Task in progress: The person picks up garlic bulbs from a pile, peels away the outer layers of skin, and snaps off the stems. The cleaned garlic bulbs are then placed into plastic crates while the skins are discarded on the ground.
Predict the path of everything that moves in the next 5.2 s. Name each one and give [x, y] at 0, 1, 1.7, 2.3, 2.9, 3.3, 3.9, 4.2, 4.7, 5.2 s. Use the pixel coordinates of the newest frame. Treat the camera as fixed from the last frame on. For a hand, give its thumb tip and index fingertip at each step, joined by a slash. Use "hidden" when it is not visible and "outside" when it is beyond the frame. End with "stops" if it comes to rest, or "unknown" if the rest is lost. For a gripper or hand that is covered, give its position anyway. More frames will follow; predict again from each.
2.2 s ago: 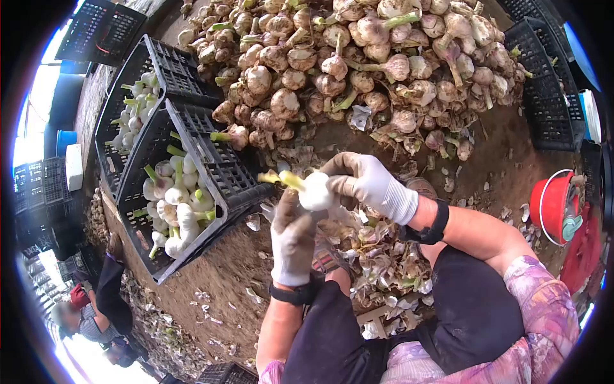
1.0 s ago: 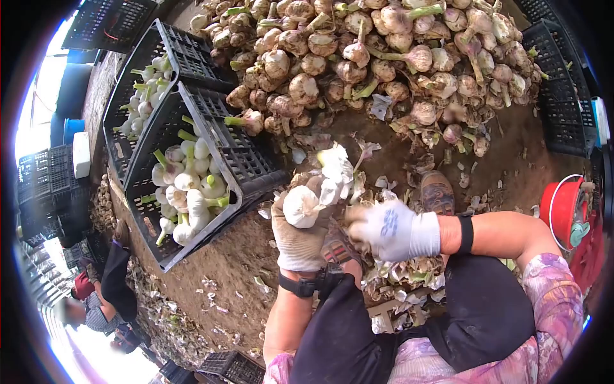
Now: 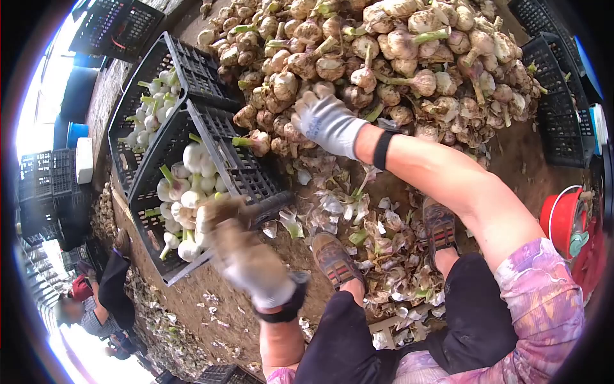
garlic bulb with long green stem: hidden hidden [368, 221] [356, 233] [344, 223] [332, 220] [335, 238] [309, 219] [322, 223] [179, 225]
purple-streaked garlic bulb: hidden hidden hidden hidden hidden [350, 181] [350, 181] [350, 181] [345, 174] [341, 169]
left hand: [229, 222]/[222, 203] [369, 186]/[352, 169] [383, 227]/[362, 203] [375, 236]/[339, 194] [334, 226]/[328, 198] [323, 238]/[313, 199] [312, 223]/[322, 188] [286, 212]/[308, 190] [296, 213]/[321, 200] [213, 242]/[223, 208]
right hand: [312, 125]/[301, 117] [375, 173]/[381, 155] [365, 212]/[362, 198] [366, 219]/[351, 213] [365, 205]/[357, 199] [374, 242]/[364, 206] [368, 240]/[369, 232] [397, 296]/[377, 281] [348, 172]/[349, 168] [332, 188]/[334, 178]

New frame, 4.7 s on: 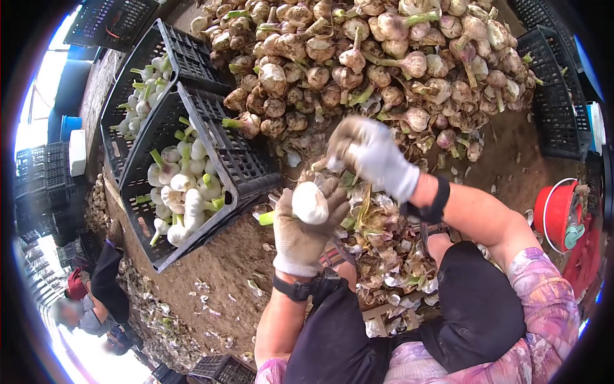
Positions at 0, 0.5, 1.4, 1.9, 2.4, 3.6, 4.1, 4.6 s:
garlic bulb with long green stem: [310, 203] [166, 202] [174, 198] stops
purple-streaked garlic bulb: [334, 154] [331, 150] [320, 183] [327, 183] [332, 197] [323, 209] [342, 236] [337, 202]
left hand: [283, 191]/[308, 178] [196, 217]/[209, 184] [317, 190]/[314, 169] [301, 178]/[331, 169] [304, 181]/[334, 177] [292, 194]/[332, 200] [332, 225]/[355, 232] [306, 184]/[341, 172]
right hand: [336, 148]/[338, 145] [321, 168]/[323, 159] [352, 182]/[334, 157] [357, 171]/[348, 159] [351, 198]/[338, 187] [343, 207]/[335, 194] [326, 205]/[315, 197] [352, 190]/[339, 182]

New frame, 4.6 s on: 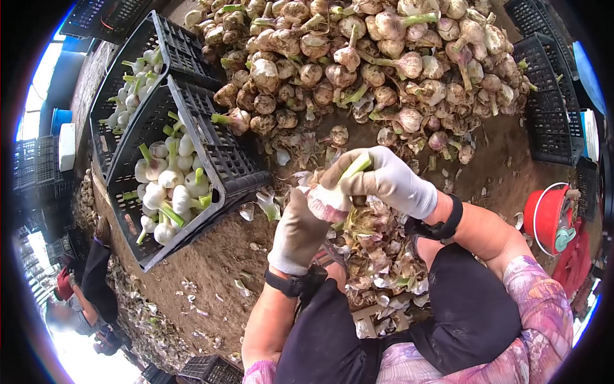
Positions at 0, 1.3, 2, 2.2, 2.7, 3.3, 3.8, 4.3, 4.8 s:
purple-streaked garlic bulb: [328, 202] [345, 104] hidden hidden hidden hidden hidden hidden hidden
garlic bulb with pale green stem: hidden hidden hidden [388, 138] [349, 186] [346, 189] [345, 190] [322, 183] [335, 206]
left hand: [296, 183]/[333, 171] [361, 248]/[366, 239] [369, 220]/[366, 198] [376, 208]/[365, 179] [371, 199]/[344, 162] [365, 195]/[330, 158] [358, 197]/[337, 153] [303, 174]/[318, 166] [313, 196]/[345, 189]
right hand: [344, 190]/[330, 182] [371, 82]/[365, 87] [412, 128]/[403, 109] [386, 139]/[386, 127] [347, 174]/[351, 172] [362, 168]/[350, 170] [358, 174]/[344, 168] [350, 188]/[341, 182] [366, 186]/[352, 184]

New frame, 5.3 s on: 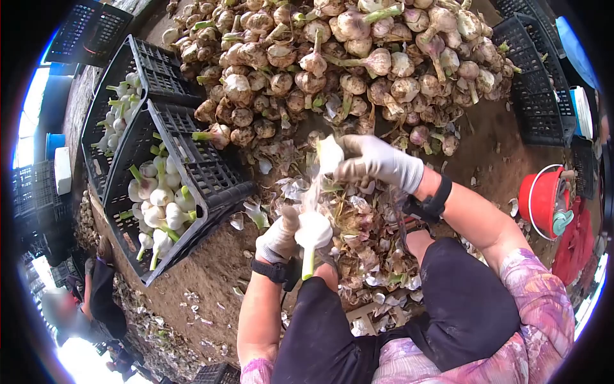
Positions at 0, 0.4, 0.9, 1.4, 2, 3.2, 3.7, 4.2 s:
garlic bulb with pale green stem: [313, 230] [308, 192] [304, 201] [302, 205] [308, 204] [288, 207] hidden hidden
left hand: [285, 209]/[327, 216] [281, 206]/[291, 177] [312, 213]/[298, 179] [316, 208]/[307, 195] [317, 220]/[318, 212] [295, 221]/[297, 213] [180, 132]/[189, 125] [348, 181]/[357, 163]
right hand: [329, 177]/[319, 166] [317, 170]/[315, 173] [333, 190]/[317, 171] [324, 206]/[313, 194] [318, 193]/[312, 194] [325, 166]/[323, 168] [357, 237]/[347, 227] [359, 246]/[356, 239]

